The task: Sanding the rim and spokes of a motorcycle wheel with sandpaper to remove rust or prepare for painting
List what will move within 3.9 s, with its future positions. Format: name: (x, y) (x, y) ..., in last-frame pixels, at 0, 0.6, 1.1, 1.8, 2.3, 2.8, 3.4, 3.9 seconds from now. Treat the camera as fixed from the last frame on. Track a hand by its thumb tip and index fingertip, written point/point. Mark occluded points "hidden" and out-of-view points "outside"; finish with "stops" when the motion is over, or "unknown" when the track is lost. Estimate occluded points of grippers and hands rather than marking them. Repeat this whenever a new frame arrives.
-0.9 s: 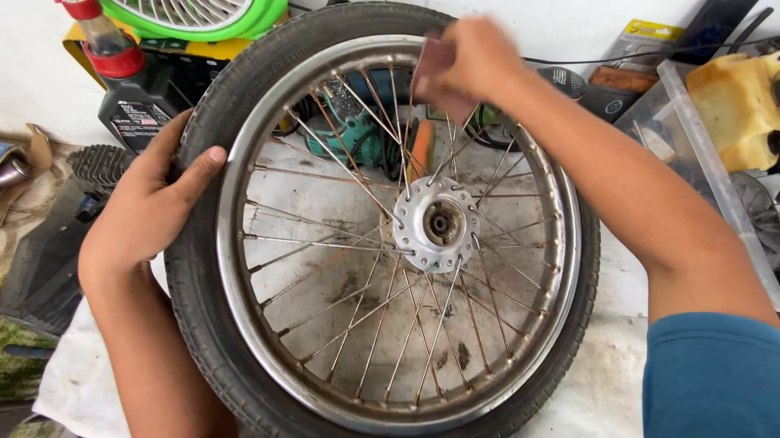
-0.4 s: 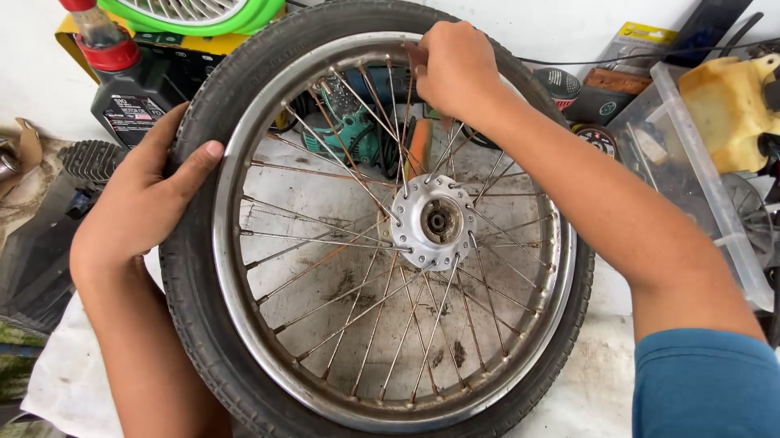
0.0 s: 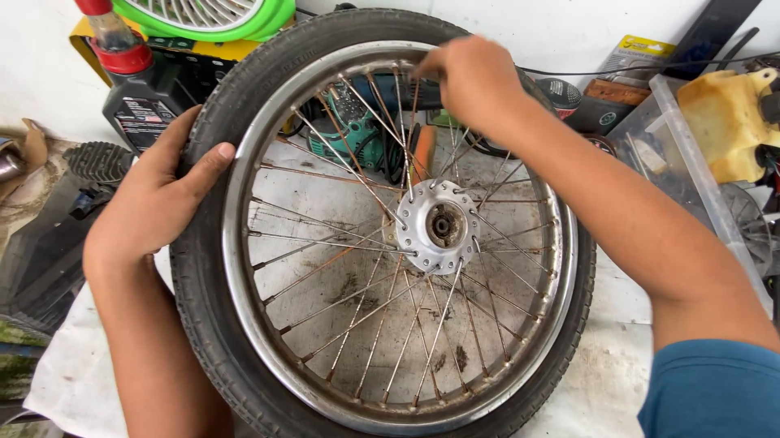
reddish-brown sandpaper piece: (427, 78) (411, 119) (415, 122) (418, 120) (424, 91) (556, 200) (475, 144) (469, 147)
left hand: (225, 148)/(213, 107) (226, 151)/(208, 112) (226, 147)/(208, 110) (226, 145)/(206, 107) (225, 147)/(207, 110) (226, 171)/(186, 120) (248, 249)/(186, 188) (245, 251)/(184, 189)
right hand: (456, 86)/(413, 91) (430, 141)/(408, 136) (448, 130)/(407, 126) (447, 135)/(403, 115) (456, 124)/(408, 111) (555, 203)/(533, 182) (479, 168)/(455, 156) (489, 163)/(463, 156)

